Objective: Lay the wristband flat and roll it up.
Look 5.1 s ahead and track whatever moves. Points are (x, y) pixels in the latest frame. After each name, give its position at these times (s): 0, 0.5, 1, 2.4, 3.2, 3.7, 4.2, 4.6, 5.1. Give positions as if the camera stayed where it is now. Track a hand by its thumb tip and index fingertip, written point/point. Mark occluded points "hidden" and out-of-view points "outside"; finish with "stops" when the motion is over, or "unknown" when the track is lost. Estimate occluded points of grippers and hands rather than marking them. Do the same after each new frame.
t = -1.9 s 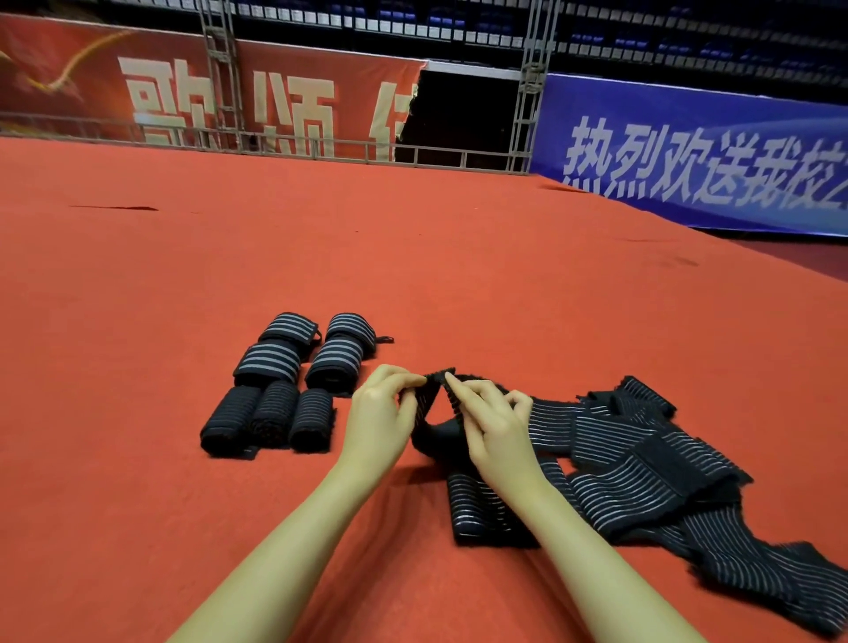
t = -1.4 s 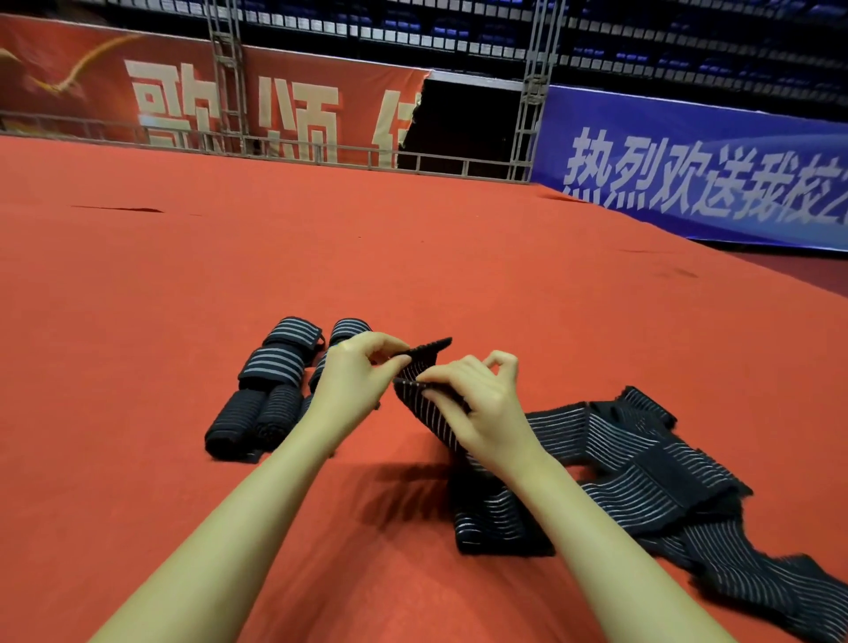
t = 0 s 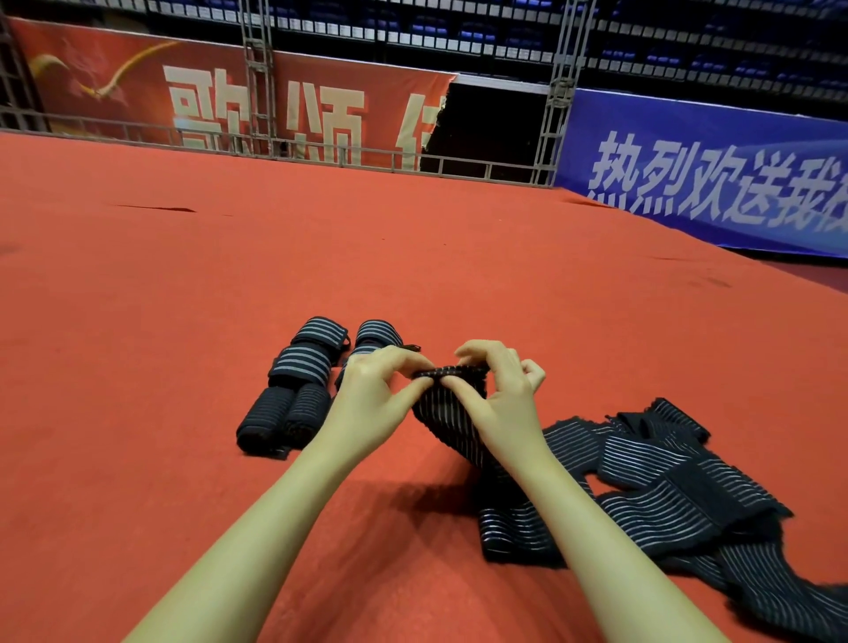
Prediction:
black wristband with thin white stripes: (453, 418) (460, 410) (463, 403) (469, 332) (447, 402) (450, 401) (450, 407) (451, 406) (455, 402)
left hand: (431, 380)/(435, 368) (425, 375)/(426, 367) (427, 350)/(433, 340) (465, 164)/(475, 147) (436, 302)/(445, 295) (451, 330)/(452, 319) (445, 350)/(447, 348) (447, 354)/(449, 344) (455, 359)/(453, 350)
right hand: (445, 370)/(452, 355) (469, 363)/(462, 355) (473, 337)/(461, 331) (530, 171)/(530, 147) (502, 311)/(481, 299) (482, 336)/(479, 326) (478, 352)/(473, 348) (475, 361)/(474, 347) (481, 358)/(479, 354)

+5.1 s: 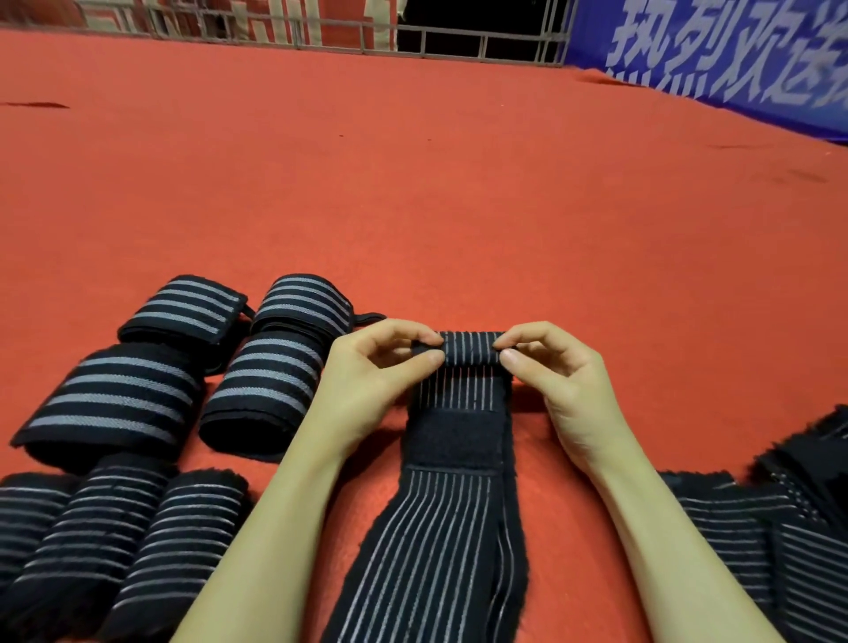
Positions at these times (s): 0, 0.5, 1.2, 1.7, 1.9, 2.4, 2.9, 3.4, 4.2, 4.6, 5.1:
black wristband with thin white stripes: (450, 457) (447, 443) (433, 432) (438, 432) (435, 436) (440, 430) (441, 427) (444, 428) (445, 440) (440, 432) (442, 433)
left hand: (446, 359)/(441, 341) (429, 348)/(433, 325) (429, 335)/(414, 295) (423, 319)/(421, 293) (418, 318)/(416, 289) (424, 324)/(403, 302) (425, 338)/(410, 300) (427, 331)/(427, 306) (428, 361)/(434, 332) (437, 357)/(433, 332) (439, 354)/(438, 329)
right hand: (502, 356)/(498, 348) (492, 341)/(485, 322) (495, 338)/(501, 301) (492, 337)/(486, 298) (481, 342)/(485, 303) (484, 348)/(497, 308) (491, 346)/(491, 318) (492, 335)/(485, 314) (493, 354)/(496, 335) (495, 350)/(492, 311) (486, 345)/(485, 325)

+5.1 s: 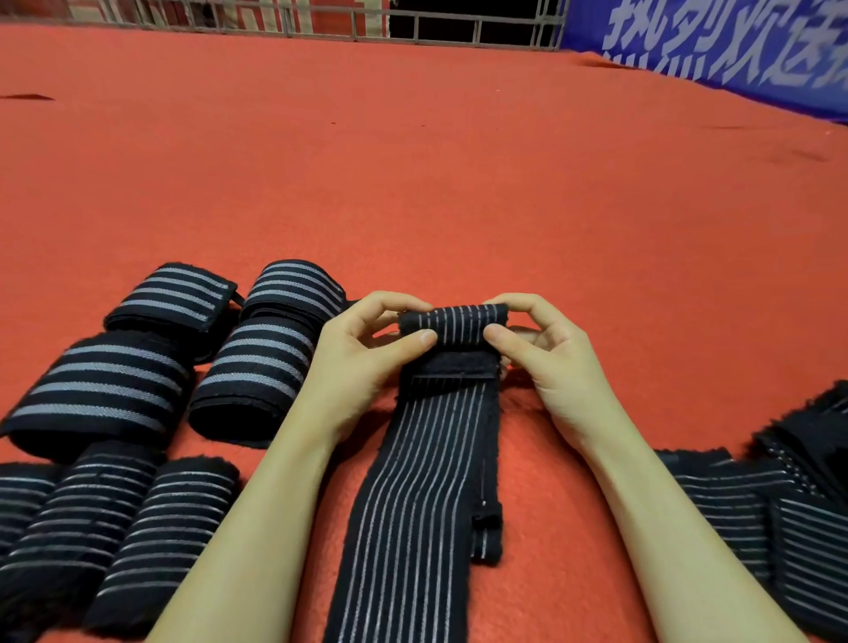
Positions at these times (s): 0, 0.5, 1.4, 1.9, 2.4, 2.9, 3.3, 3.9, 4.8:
black wristband with thin white stripes: (440, 418) (438, 413) (455, 400) (453, 393) (454, 366) (452, 370) (456, 354) (458, 348) (455, 342)
left hand: (436, 338)/(434, 313) (437, 334)/(428, 299) (438, 344)/(431, 302) (442, 343)/(436, 308) (434, 330)/(422, 296) (437, 356)/(433, 318) (440, 346)/(435, 301) (449, 359)/(435, 320) (459, 370)/(443, 316)
right hand: (484, 330)/(482, 309) (489, 334)/(490, 307) (483, 331)/(489, 295) (482, 341)/(481, 303) (492, 327)/(502, 302) (474, 334)/(477, 306) (488, 340)/(485, 301) (490, 331)/(488, 314) (481, 335)/(474, 308)

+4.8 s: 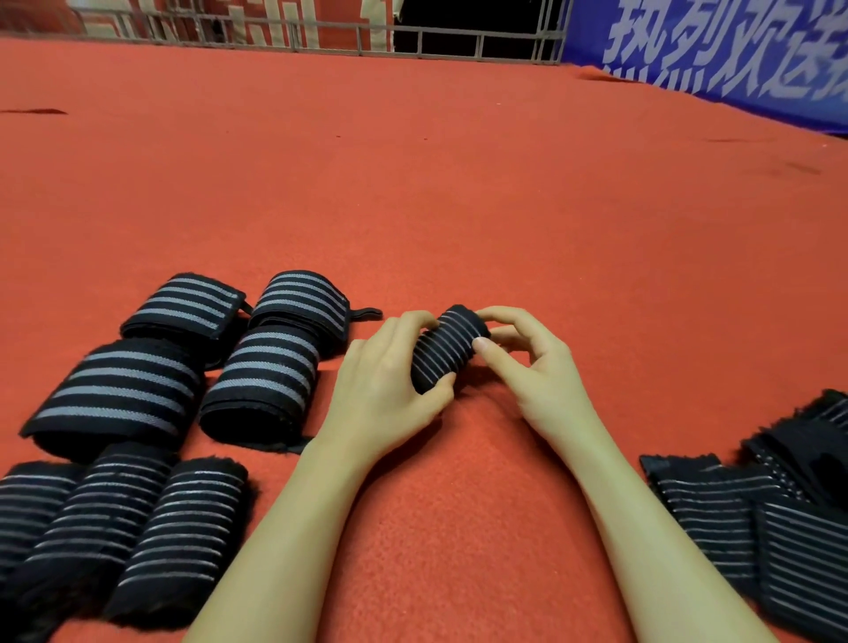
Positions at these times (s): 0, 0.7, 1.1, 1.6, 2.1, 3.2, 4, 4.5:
black wristband with thin white stripes: (447, 346) (365, 457) (299, 543) (268, 516) (257, 553) stops
left hand: (454, 374)/(438, 321) (371, 498)/(334, 439) (330, 614)/(291, 541) (285, 606)/(284, 519) outside outside outside outside
right hand: (475, 339)/(469, 313) (397, 441)/(393, 426) (337, 537)/(333, 465) (332, 526)/(315, 453) outside/(522, 623) outside outside outside

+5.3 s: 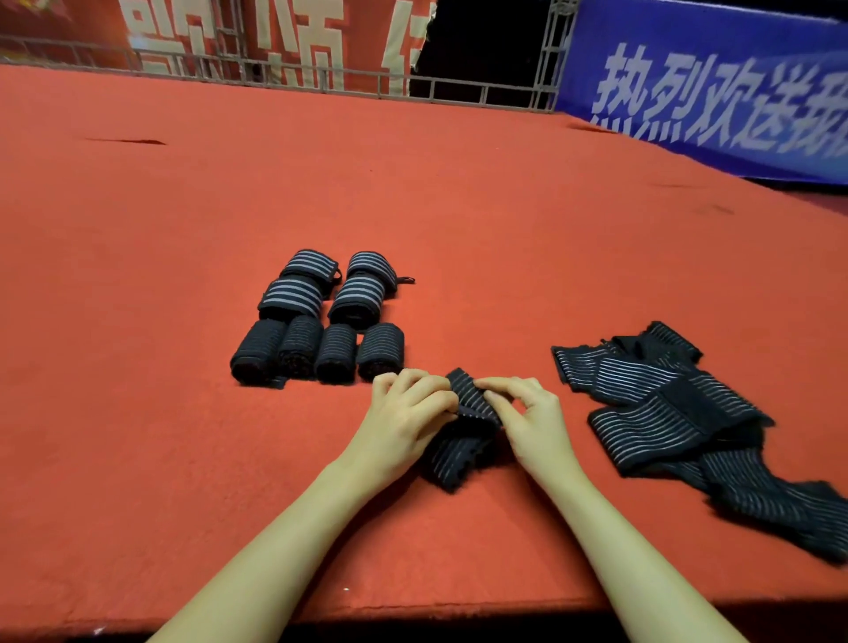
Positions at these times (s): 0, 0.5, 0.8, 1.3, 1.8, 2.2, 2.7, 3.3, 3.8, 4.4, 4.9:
short folded black striped wristband: (464, 427) (501, 431) (534, 436) (527, 435) hidden hidden hidden hidden hidden hidden hidden
long black striped wristband with velcro patch: (676, 418) (676, 418) (701, 418) (701, 414) (550, 411) (569, 415) (591, 415) (619, 390) (572, 388) (513, 386) (507, 387)
left hand: (455, 411)/(455, 403) (490, 393)/(499, 388) (539, 407)/(545, 411) (520, 392)/(527, 395) (683, 384)/(656, 388) (710, 402)/(691, 397) (703, 397)/(679, 391) (618, 328)/(609, 323) unknown
right hand: (484, 391)/(470, 383) (575, 413)/(572, 405) (605, 443)/(608, 439) (607, 393)/(601, 398) (747, 389)/(743, 392) (742, 401)/(740, 402) (733, 380)/(721, 379) (652, 329)/(633, 326) unknown

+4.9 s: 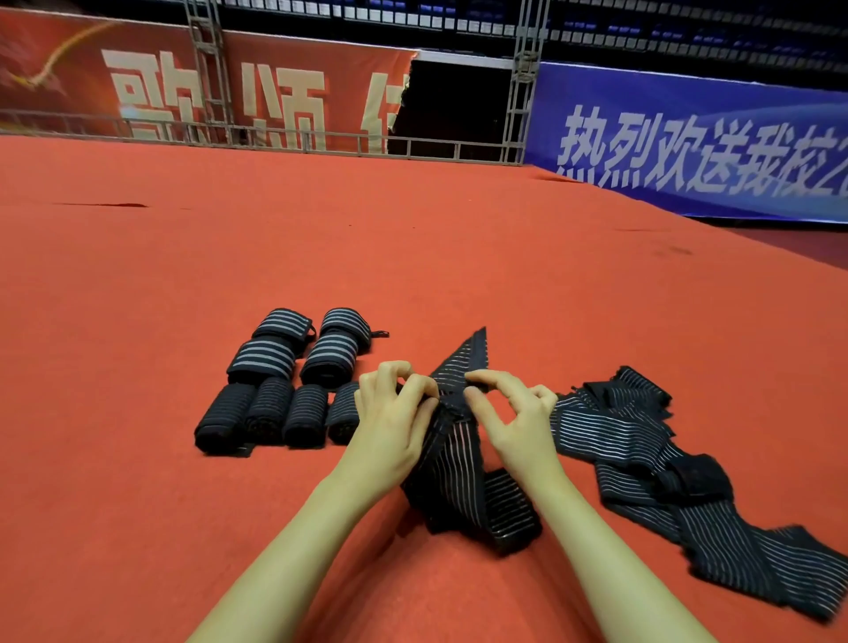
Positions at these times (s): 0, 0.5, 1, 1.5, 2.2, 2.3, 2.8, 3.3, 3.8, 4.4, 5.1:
long black striped wristband with velcro patch: (460, 451) (458, 459) (458, 463) (468, 447) (456, 436) (455, 436) (453, 437) (459, 437) (455, 406) (465, 311) (462, 372)
left hand: (431, 396)/(433, 391) (422, 404)/(427, 402) (413, 414)/(420, 408) (425, 389)/(430, 384) (442, 331)/(443, 320) (440, 329)/(443, 320) (440, 333)/(441, 317) (429, 346)/(424, 333) (431, 275)/(430, 269) (449, 133)/(452, 121) (437, 223)/(441, 214)
right hand: (469, 387)/(462, 378) (457, 408)/(447, 410) (463, 409)/(458, 412) (499, 354)/(492, 324) (477, 341)/(469, 320) (474, 340)/(464, 320) (458, 351)/(452, 330) (478, 339)/(473, 331) (482, 285)/(484, 263) (514, 136)/(515, 111) (499, 218)/(488, 212)

